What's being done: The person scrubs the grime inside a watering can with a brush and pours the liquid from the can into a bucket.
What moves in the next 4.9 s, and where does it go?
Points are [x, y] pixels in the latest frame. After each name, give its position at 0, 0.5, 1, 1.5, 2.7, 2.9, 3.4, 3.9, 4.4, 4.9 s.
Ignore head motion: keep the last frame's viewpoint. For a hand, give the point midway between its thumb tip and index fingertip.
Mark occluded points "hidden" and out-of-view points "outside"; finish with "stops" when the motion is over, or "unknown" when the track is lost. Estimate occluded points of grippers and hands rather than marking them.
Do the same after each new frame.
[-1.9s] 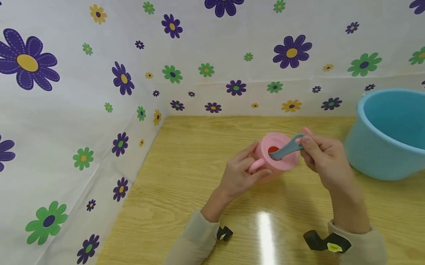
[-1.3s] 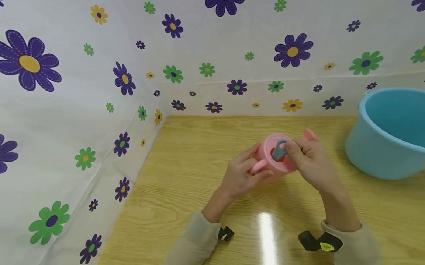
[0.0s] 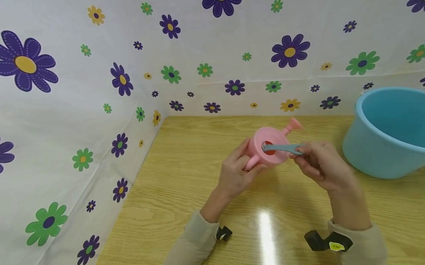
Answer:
blue scrub brush with white bristles: [275, 148] [270, 143] [268, 144] [269, 148] [272, 146] [272, 145] [272, 147] [268, 143] [270, 147] [268, 147]
right hand: [281, 154] [272, 148] [267, 150] [265, 149] [267, 148] [266, 149] [266, 149] [266, 151] [265, 155] [264, 155]

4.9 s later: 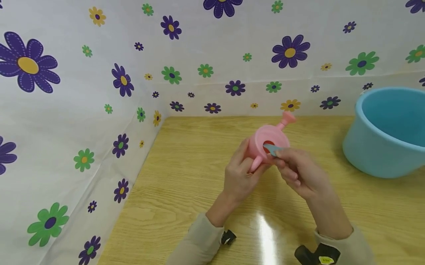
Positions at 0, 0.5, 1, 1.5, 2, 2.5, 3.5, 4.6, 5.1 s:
pink watering can: [269, 145] [268, 145] [267, 146] [266, 144] [267, 146] [254, 146] [254, 148] [251, 145] [251, 143]
blue scrub brush with white bristles: [270, 147] [270, 147] [274, 150] [274, 149] [274, 146] hidden hidden hidden [255, 136]
left hand: [251, 166] [252, 164] [251, 166] [250, 165] [252, 166] [242, 160] [242, 160] [239, 159] [238, 157]
right hand: [265, 155] [266, 158] [273, 156] [268, 156] [280, 150] [256, 129] [248, 126] [250, 133] [252, 127]

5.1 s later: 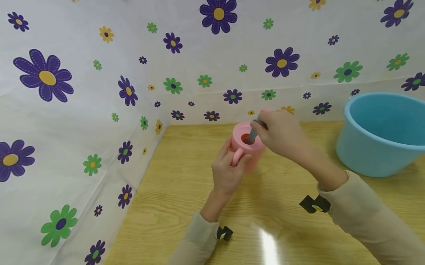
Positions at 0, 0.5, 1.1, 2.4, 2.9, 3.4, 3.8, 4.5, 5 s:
blue scrub brush with white bristles: [252, 138] [252, 139] [252, 139] [252, 137] [255, 135] [251, 132] [251, 131] [252, 128] [256, 126]
right hand: [249, 130] [249, 134] [251, 134] [251, 131] [255, 123] [247, 117] [246, 114] [248, 110] [257, 111]

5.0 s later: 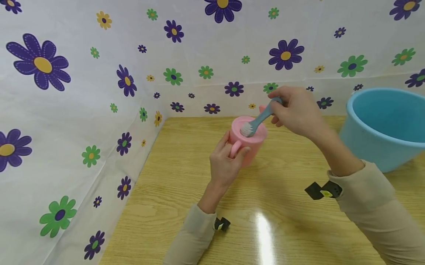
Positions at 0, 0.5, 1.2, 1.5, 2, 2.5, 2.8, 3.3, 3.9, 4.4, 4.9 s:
blue scrub brush with white bristles: [258, 120] [264, 122] [263, 118] [264, 115] [263, 116] [267, 113] [272, 112] [270, 118] [271, 123] [271, 125] [273, 127]
right hand: [260, 105] [264, 111] [262, 105] [262, 101] [264, 99] [272, 97] [278, 98] [281, 108] [281, 116] [277, 124] [276, 130]

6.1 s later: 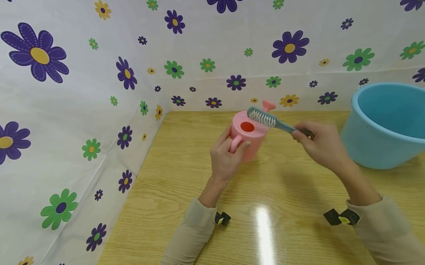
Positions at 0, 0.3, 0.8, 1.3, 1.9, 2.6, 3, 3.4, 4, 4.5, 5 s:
blue scrub brush with white bristles: [279, 124] [280, 127] [298, 119] [312, 122] [310, 134] [303, 140] stops
right hand: [280, 133] [278, 138] [288, 132] [298, 133] [296, 141] [293, 147] [291, 149] [294, 152] stops

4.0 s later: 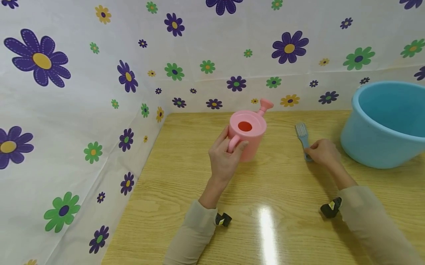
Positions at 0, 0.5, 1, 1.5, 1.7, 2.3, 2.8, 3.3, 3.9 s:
pink watering can: [248, 134] [246, 133] [246, 133] [245, 133] [244, 132] [243, 131] [244, 132] [250, 133] [259, 121]
left hand: [233, 147] [231, 147] [232, 146] [232, 146] [231, 145] [231, 143] [232, 137] [237, 141] [244, 135]
right hand: [295, 150] [295, 150] [295, 152] [295, 153] [295, 153] [295, 152] [299, 149] [303, 148] [309, 132]

